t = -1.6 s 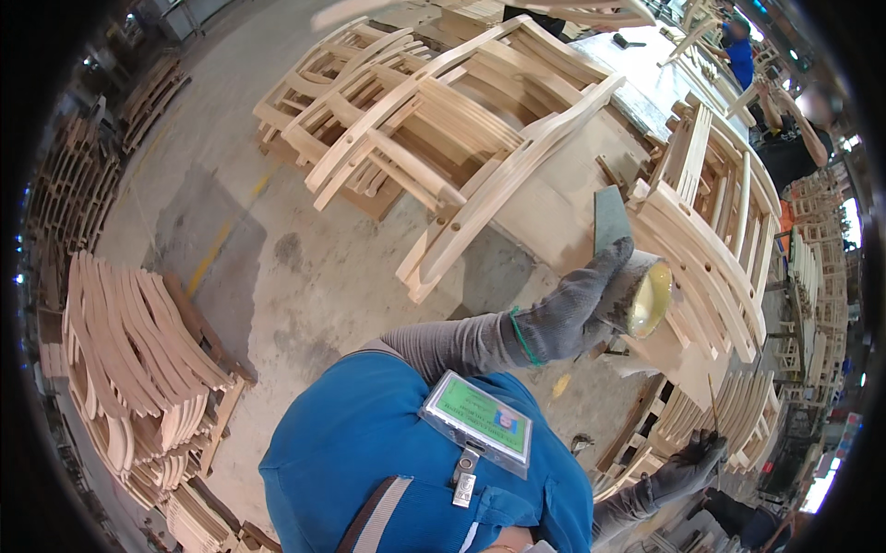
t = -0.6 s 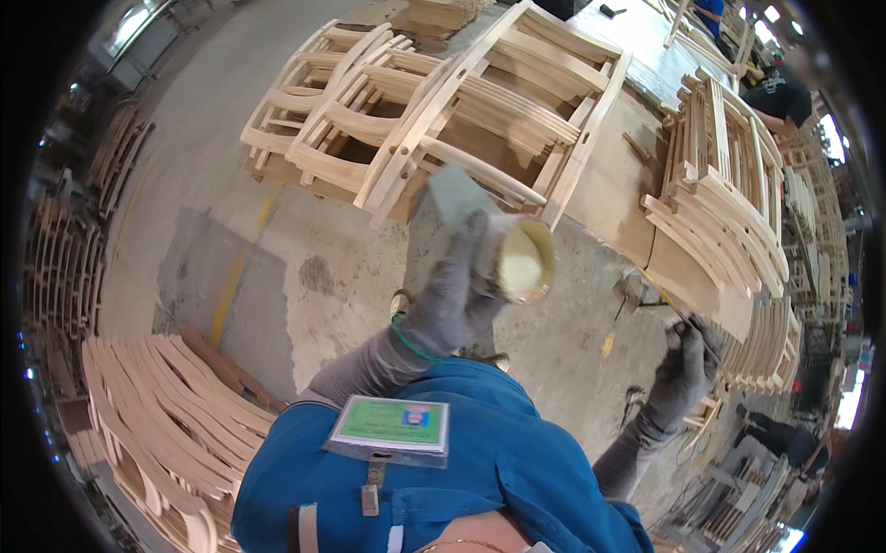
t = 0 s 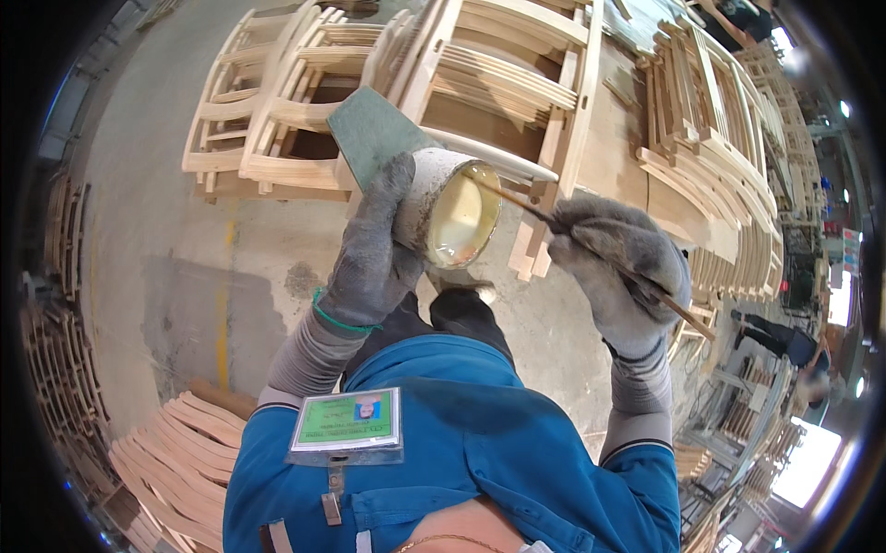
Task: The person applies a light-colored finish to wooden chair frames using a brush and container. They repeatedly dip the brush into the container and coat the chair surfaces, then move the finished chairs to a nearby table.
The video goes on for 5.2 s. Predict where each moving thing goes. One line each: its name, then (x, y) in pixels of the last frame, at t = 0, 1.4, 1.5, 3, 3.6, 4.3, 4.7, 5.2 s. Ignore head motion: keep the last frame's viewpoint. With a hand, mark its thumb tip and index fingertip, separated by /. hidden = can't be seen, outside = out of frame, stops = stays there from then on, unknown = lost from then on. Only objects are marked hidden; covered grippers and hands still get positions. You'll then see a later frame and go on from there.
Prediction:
round container of pale finish: (450, 209) (618, 168) (630, 153) (617, 102) hidden hidden hidden hidden
thin wooden brush: (588, 249) (691, 257) (693, 251) hidden hidden hidden hidden hidden
flat grey-green sanding pad: (374, 134) (597, 119) (615, 113) hidden hidden hidden hidden hidden
left hand: (394, 166)/(436, 155) (603, 140)/(612, 139) (611, 138)/(612, 125) (429, 166)/(387, 150) (248, 322)/(236, 319) (239, 163)/(234, 164) (291, 114)/(298, 136) (274, 106)/(283, 109)
right hand: (555, 259)/(581, 235) (701, 263)/(698, 263) (697, 254)/(695, 254) (611, 155)/(607, 133) (462, 130)/(467, 106) (302, 143)/(305, 130) (325, 177)/(336, 171) (305, 181)/(332, 187)

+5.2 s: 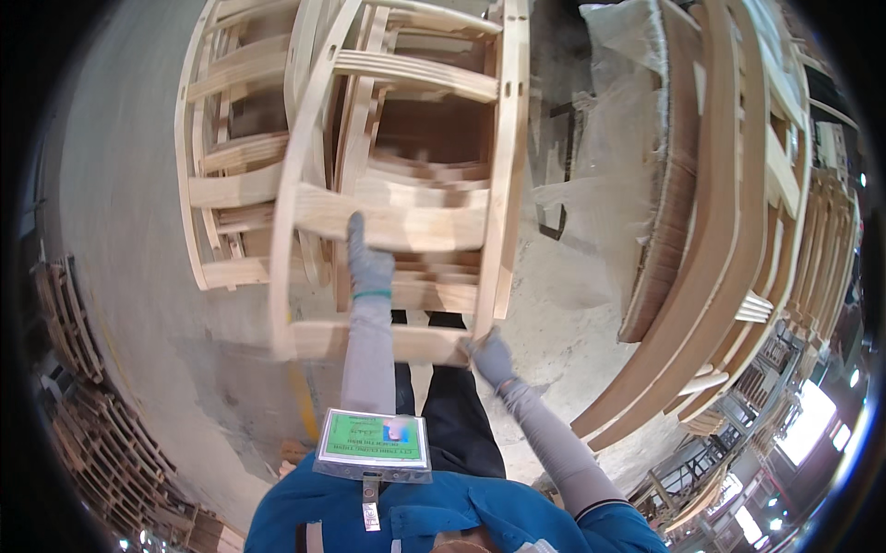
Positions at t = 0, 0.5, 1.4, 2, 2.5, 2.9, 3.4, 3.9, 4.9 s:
wooden chair back frame: (401, 173) (232, 232) (595, 338) (745, 263) (739, 222) (749, 210) stops
wooden chair back frame: (429, 159) (429, 159) (429, 159) (429, 159) (429, 159) (429, 159) (435, 152) (405, 143) (657, 333)
left hand: (356, 215)/(363, 204) (171, 381)/(149, 357) (554, 170)/(531, 106) (740, 375)/(752, 291) (751, 282)/(743, 210) (629, 269)/(596, 218) (411, 201)/(408, 211) (388, 180)/(381, 173) unknown
right hand: (458, 342)/(486, 330) (351, 181)/(445, 68) (680, 481)/(640, 459) (741, 385)/(734, 353) (781, 317)/(757, 318) (739, 251)/(748, 241) (765, 281)/(772, 264) (760, 272)/(764, 255) unknown

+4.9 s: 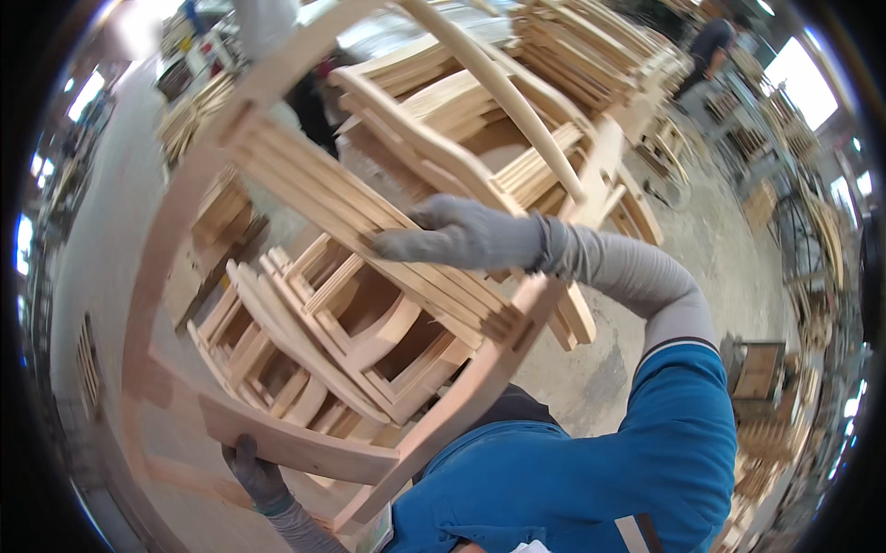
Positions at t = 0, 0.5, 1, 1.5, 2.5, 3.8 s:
wooden chair back frame: (318, 304) (528, 198) (517, 135) (501, 119) stops
wooden chair back frame: (371, 318) (371, 318) (371, 318) (371, 318) (370, 317) (202, 413)
left hand: (242, 435)/(233, 411) (401, 108)/(393, 79) (273, 258)/(260, 243) (338, 368)/(339, 370) (361, 337)/(361, 338) outside
right hand: (392, 250)/(376, 240) (620, 222)/(584, 237) (600, 147)/(577, 148) (538, 156)/(553, 155) (520, 169)/(542, 135) (265, 426)/(248, 388)

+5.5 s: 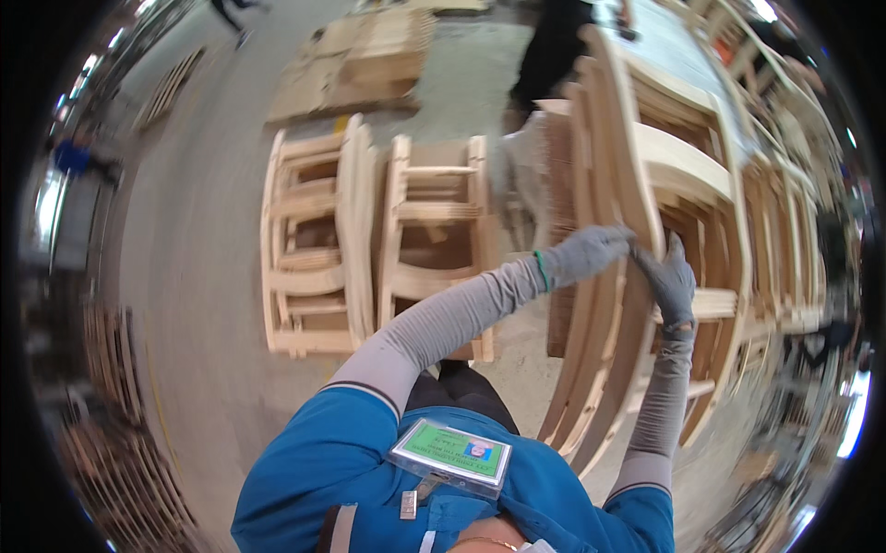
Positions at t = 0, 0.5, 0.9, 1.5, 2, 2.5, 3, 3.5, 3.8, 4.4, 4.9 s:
wooden chair back frame: (678, 228) (674, 166) (674, 166) (674, 166) (674, 166) (674, 166) (674, 166) hidden hidden hidden hidden
wooden chair back frame: (312, 242) (312, 242) (310, 256) (296, 292) (262, 321) (408, 284) (635, 333) (674, 219) (660, 214) (707, 182) (707, 182)
left hand: (625, 250)/(623, 227) (357, 281)/(359, 283) (311, 290)/(322, 287) (301, 332)/(310, 325) (262, 406)/(267, 399) (280, 386)/(286, 360) (602, 307)/(601, 278) (590, 211)/(585, 165) (392, 226)/(386, 211) (358, 303)/(363, 309) (350, 312)/(348, 306)
right hand: (642, 245)/(671, 233) (692, 260)/(692, 252) (670, 241)/(696, 238) (671, 232)/(677, 228) (517, 172)/(541, 135) (537, 354)/(540, 322) (699, 440)/(677, 429) (737, 311)/(720, 298) (730, 283)/(706, 278) (700, 265)/(723, 258) (718, 233)/(733, 221)

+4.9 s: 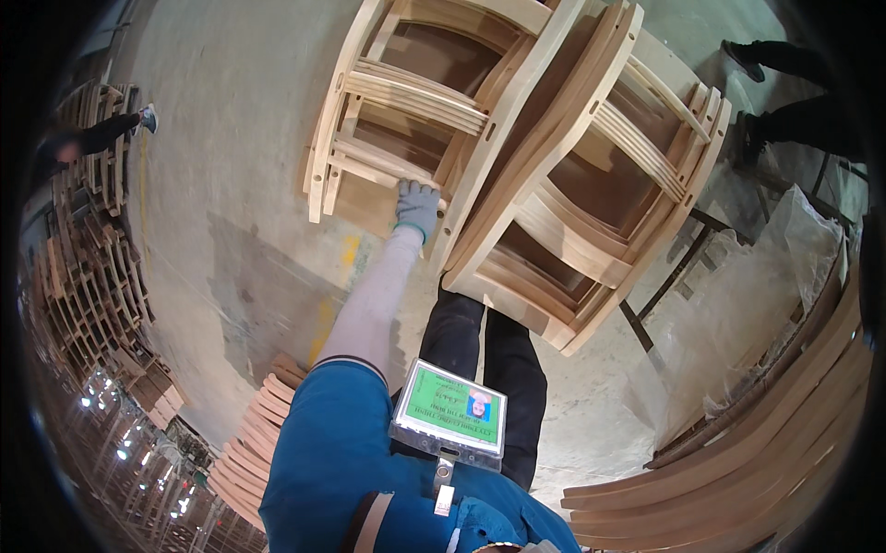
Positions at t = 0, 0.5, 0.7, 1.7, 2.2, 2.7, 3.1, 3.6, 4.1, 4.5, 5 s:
wooden chair back frame: (429, 76) (436, 82) (470, 141) (451, 307) (786, 515) hidden (766, 539) (756, 540) stops
wooden chair back frame: hidden (424, 73) (424, 73) (424, 73) (424, 73) (424, 73) (424, 73) (424, 73) (424, 73) (424, 73) (419, 92)
left hand: (437, 198)/(436, 185) (498, 274)/(490, 269) (537, 345)/(531, 333) (338, 376)/(347, 366) outside/(310, 513) outside outside (642, 552)/(667, 514) (358, 350)/(341, 312) (299, 251)/(286, 216) (328, 193)/(314, 166)
right hand: (779, 527)/(787, 522) (772, 522)/(790, 510) (586, 446)/(680, 418) (590, 470)/(596, 446) outside outside outside/(725, 545) outside (511, 540)/(543, 538) (363, 396)/(386, 376) (432, 334)/(448, 328)

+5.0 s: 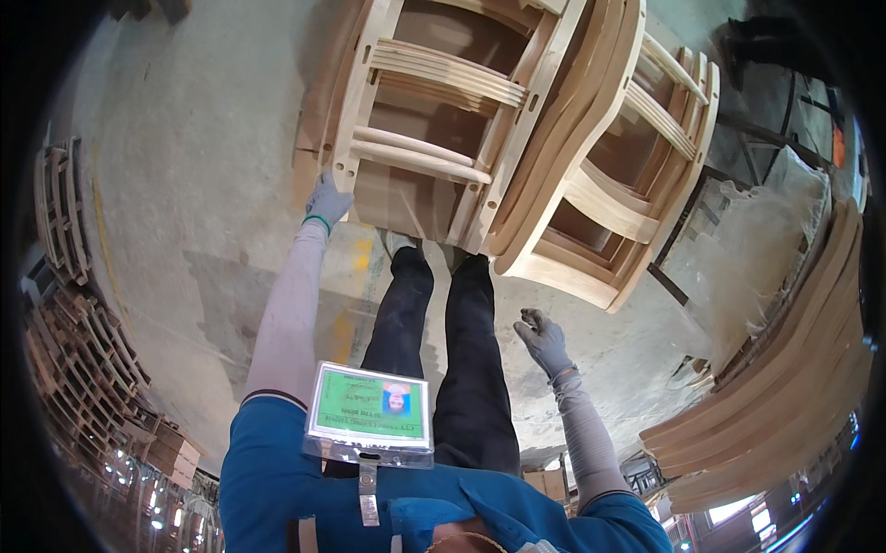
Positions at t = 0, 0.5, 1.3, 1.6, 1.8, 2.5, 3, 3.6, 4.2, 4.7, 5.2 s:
wooden chair back frame: (446, 72) (458, 74) (574, 187) (670, 224) (817, 269) (831, 432) (828, 394) (823, 394) (816, 382) stops
left hand: (353, 195)/(327, 167) (352, 183)/(336, 165) (387, 385)/(370, 361) (346, 419)/(325, 391) (362, 521)/(350, 488) outside (732, 523)/(737, 510) (715, 546)/(726, 528) (567, 440)/(564, 419) (341, 349)/(323, 319) (303, 258)/(280, 214)
right hand: (516, 323)/(524, 312) (533, 203)/(548, 192) (636, 351)/(627, 335) (647, 462)/(640, 424) (664, 535)/(678, 489) (720, 546)/(725, 524) (759, 491)/(754, 477) (760, 480)/(768, 473) (738, 488)/(742, 491) (518, 438)/(536, 413) (504, 286)/(516, 270)

